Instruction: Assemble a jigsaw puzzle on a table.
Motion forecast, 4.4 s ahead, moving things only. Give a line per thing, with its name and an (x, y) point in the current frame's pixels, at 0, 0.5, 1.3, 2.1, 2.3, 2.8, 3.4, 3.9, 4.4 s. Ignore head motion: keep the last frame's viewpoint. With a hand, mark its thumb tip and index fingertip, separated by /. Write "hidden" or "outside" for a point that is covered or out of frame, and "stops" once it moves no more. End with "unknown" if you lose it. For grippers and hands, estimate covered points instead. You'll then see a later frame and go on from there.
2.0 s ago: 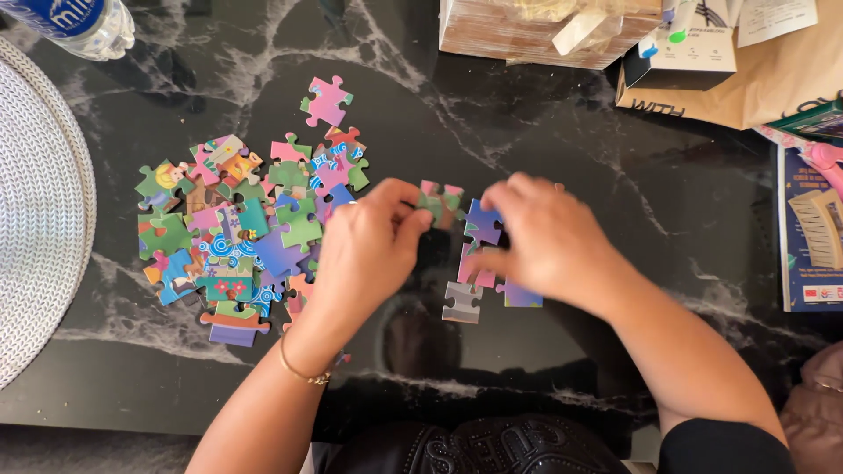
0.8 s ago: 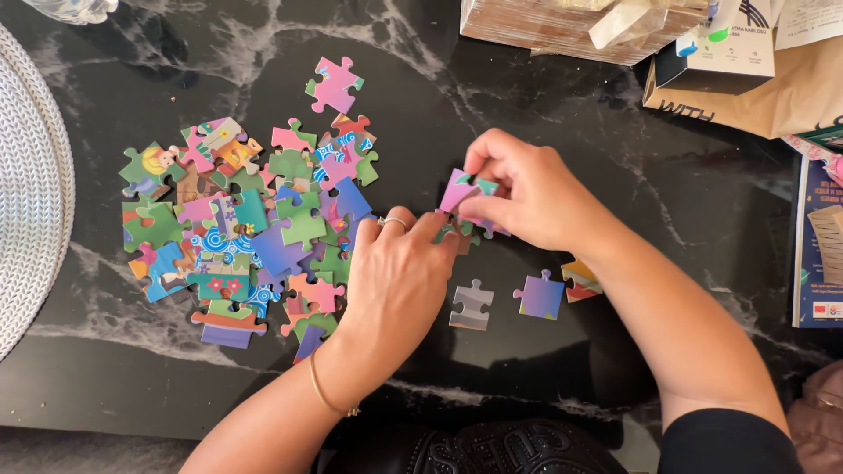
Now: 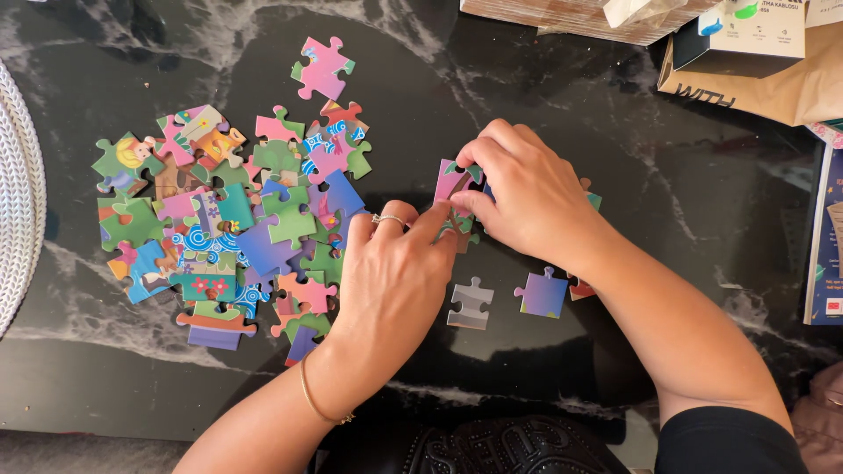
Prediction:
pink puzzle piece with palm trunk: (456, 182) (459, 216) stops
blue-purple edge puzzle piece with leaf tip: (497, 208) (501, 198) (517, 207) (461, 180) (460, 176) (460, 175) (504, 215) (492, 213) (507, 222)
left hand: (432, 256)/(441, 240) (434, 251)/(442, 232) (448, 273)/(446, 268) (455, 268)/(454, 236) (453, 272)/(456, 236) (451, 273)/(456, 234) (432, 262)/(449, 213) (437, 265)/(451, 218) (444, 272)/(455, 215)
right hand: (457, 201)/(467, 166) (495, 239)/(510, 169) (527, 227)/(537, 186) (470, 176)/(473, 166) (457, 203)/(471, 166) (464, 205)/(470, 152) (517, 221)/(509, 197) (489, 217)/(507, 191) (504, 242)/(520, 210)

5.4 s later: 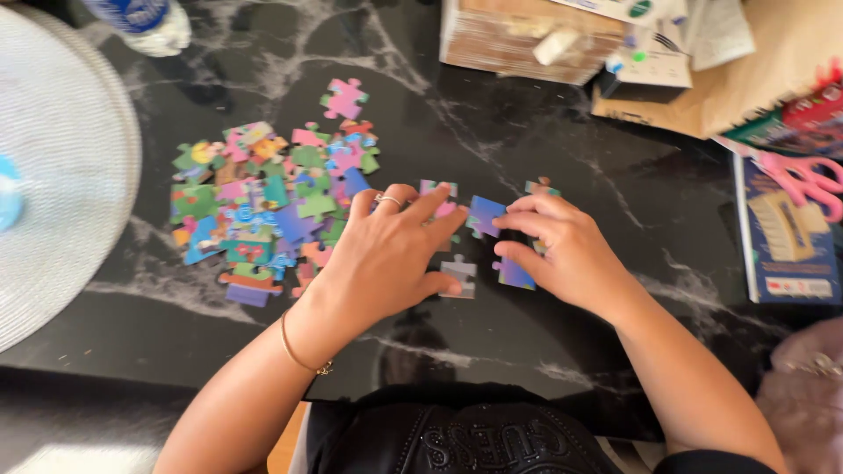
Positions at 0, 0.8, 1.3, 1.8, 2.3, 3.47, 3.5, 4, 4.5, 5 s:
purple-blue gradient puzzle piece: hidden hidden hidden hidden (371, 199) (519, 223) (519, 226) (507, 244) (481, 268) (482, 269)
light green puzzle piece: (315, 201) (315, 201) (315, 201) (315, 201) (310, 181) (317, 186) stops
left hand: (451, 286)/(456, 206) (275, 244)/(267, 185) (290, 256)/(266, 196) (295, 254)/(272, 196) (271, 244)/(273, 213) (510, 314)/(517, 244) (515, 312)/(519, 242) (497, 274)/(508, 225) (484, 238)/(487, 228) (483, 241)/(480, 236)
right hand: (502, 251)/(498, 225) (316, 240)/(298, 184) (328, 226)/(304, 186) (335, 224)/(314, 178) (327, 207)/(324, 171) (543, 226)/(544, 216) (541, 225)/(542, 213) (525, 233)/(520, 223) (517, 260)/(511, 237) (523, 289)/(532, 265)

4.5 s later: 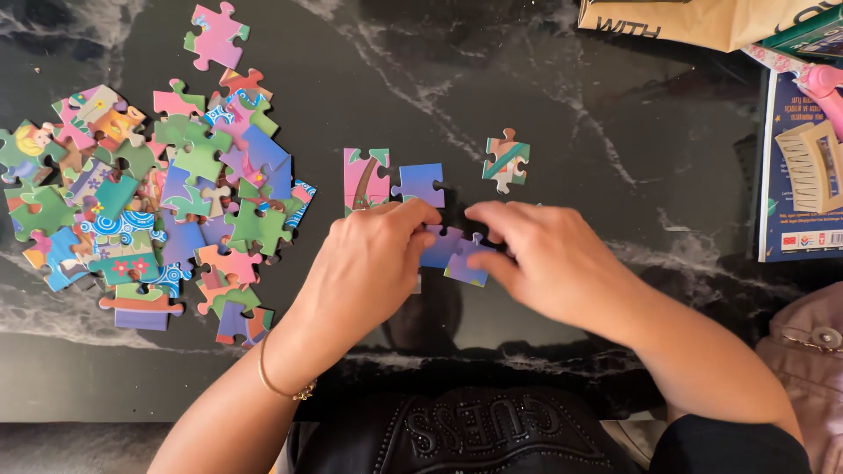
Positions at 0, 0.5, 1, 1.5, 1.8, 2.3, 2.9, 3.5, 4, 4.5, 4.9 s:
blue-purple puzzle piece with yellow-green corner: (468, 262) (480, 262) (464, 280) hidden hidden hidden hidden hidden (503, 271) stops
purple-blue gradient puzzle piece: (441, 246) (444, 245) (464, 248) hidden hidden hidden hidden (465, 250) stops
blue corner puzzle piece with palm leaves: (187, 192) (187, 192) (187, 192) (187, 192) (187, 192) (187, 192) (177, 190) (194, 195) (421, 166) (545, 177) (536, 182)
left hand: (428, 233)/(432, 219) (430, 233)/(426, 226) (417, 261)/(412, 251) (140, 195)/(138, 182) (17, 180)/(26, 184) (148, 216)/(69, 161) (168, 217)/(117, 203) (161, 212)/(128, 208) (280, 236)/(273, 209) (469, 299)/(477, 201) (502, 296)/(501, 194)
right hand: (475, 256)/(469, 223) (484, 289)/(496, 258) (437, 279)/(451, 250) (235, 243)/(229, 193) (227, 218)/(215, 172) (248, 193)/(236, 157) (254, 200)/(238, 150) (221, 216)/(206, 172) (433, 169)/(422, 150) (552, 183)/(544, 155) (544, 181)/(540, 170)

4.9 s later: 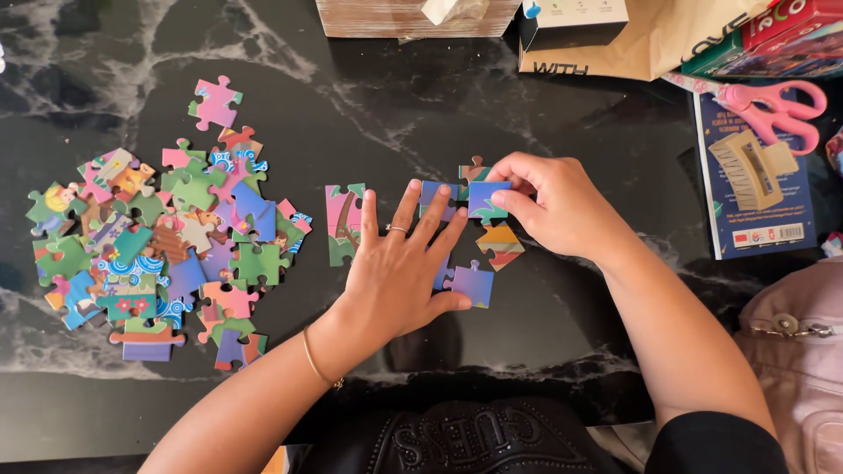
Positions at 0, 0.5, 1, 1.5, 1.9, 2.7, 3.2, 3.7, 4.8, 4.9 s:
blue corner puzzle piece with palm leaves: (489, 200) (442, 194) (353, 164) (341, 159) (341, 161) (352, 161) stops
left hand: (468, 306)/(458, 213) (372, 272)/(335, 190) (339, 269)/(325, 197) (331, 258)/(326, 194) (338, 259)/(326, 192) (427, 300)/(425, 225) (433, 293)/(431, 235) (441, 292)/(449, 230) (213, 268)/(212, 266) (212, 282)/(195, 268)
right hand: (495, 199)/(491, 189) (451, 199)/(453, 182) (362, 168)/(357, 153) (346, 177)/(347, 141) (348, 180)/(343, 145) (494, 248)/(482, 191) (496, 289)/(473, 216) (492, 291)/(495, 244) (273, 286)/(245, 249) (276, 283)/(249, 247)

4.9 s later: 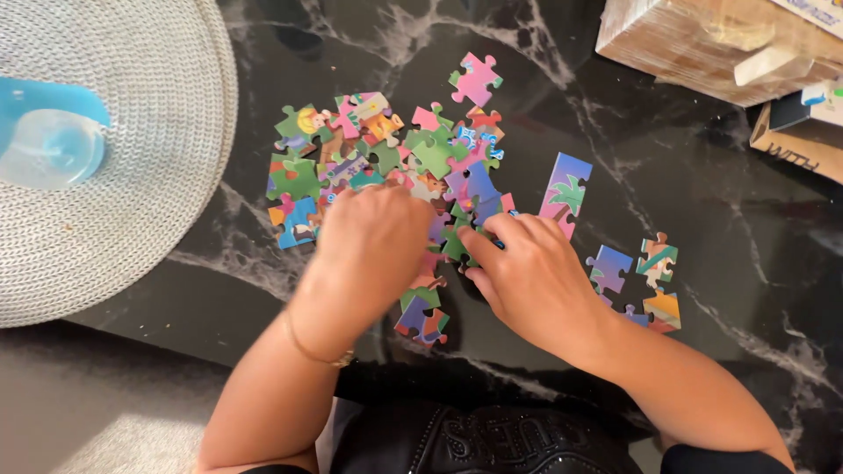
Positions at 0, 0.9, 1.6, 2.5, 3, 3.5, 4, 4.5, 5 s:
blue edge puzzle piece with green bush: hidden hidden hidden (531, 231) (673, 231) (639, 202) (632, 201) (647, 199) (644, 201)
blue-purple puzzle piece with white marks: hidden hidden hidden (648, 222) (692, 225) (664, 232) stops
left hand: (408, 255)/(399, 237) (389, 190)/(395, 186) (394, 214)/(393, 199) (556, 258)/(559, 219) (695, 262)/(742, 230) (671, 223)/(691, 190) (655, 226)/(677, 197) (672, 230)/(699, 203) (658, 282)/(693, 268)
right hand: (475, 278)/(465, 236) (458, 296)/(445, 256) (430, 258)/(417, 209) (687, 243)/(674, 226) (730, 251)/(735, 227) (696, 246)/(723, 230) (692, 258)/(712, 224) (722, 268)/(747, 232) (642, 376)/(659, 330)

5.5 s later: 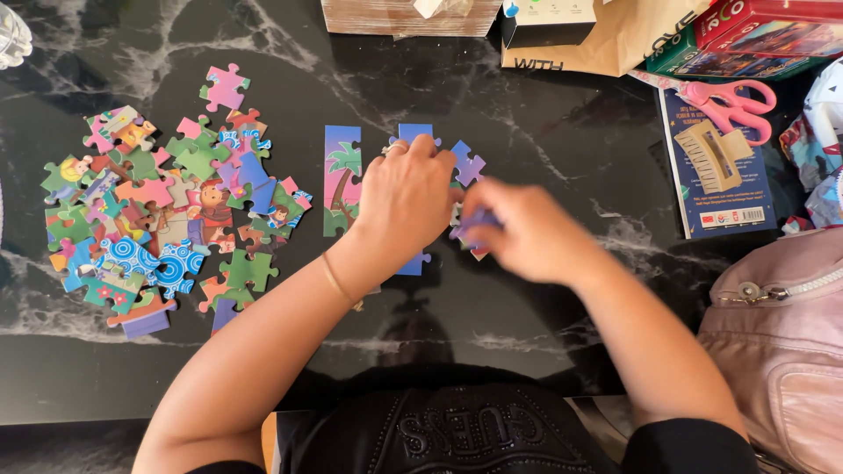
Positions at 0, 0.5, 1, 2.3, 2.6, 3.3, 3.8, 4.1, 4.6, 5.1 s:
blue-purple puzzle piece with yellow-green corner: (477, 228) (502, 155) (486, 162) hidden (472, 158) stops
blue-purple puzzle piece with white marks: (466, 163) (458, 171) (455, 165) hidden (447, 158) stops
blue-purple puzzle piece with pink detail: hidden hidden hidden hidden hidden (213, 184) (212, 212) (220, 213) (175, 159) (226, 138)
left hand: (452, 195)/(439, 178) (448, 182)/(464, 148) (442, 177)/(448, 143) (310, 201)/(309, 175) (153, 219)/(152, 205) (230, 247)/(160, 163) (232, 255)/(165, 189) (222, 245)/(164, 177) (153, 184)/(115, 154) (228, 258)/(193, 219)
right hand: (469, 245)/(471, 223) (489, 168)/(488, 140) (477, 162)/(470, 139) (391, 195)/(387, 171) (268, 217)/(258, 187) (240, 228)/(209, 189) (228, 242)/(195, 193) (221, 216)/(225, 179) (202, 154)/(196, 139) (227, 129)/(224, 117)

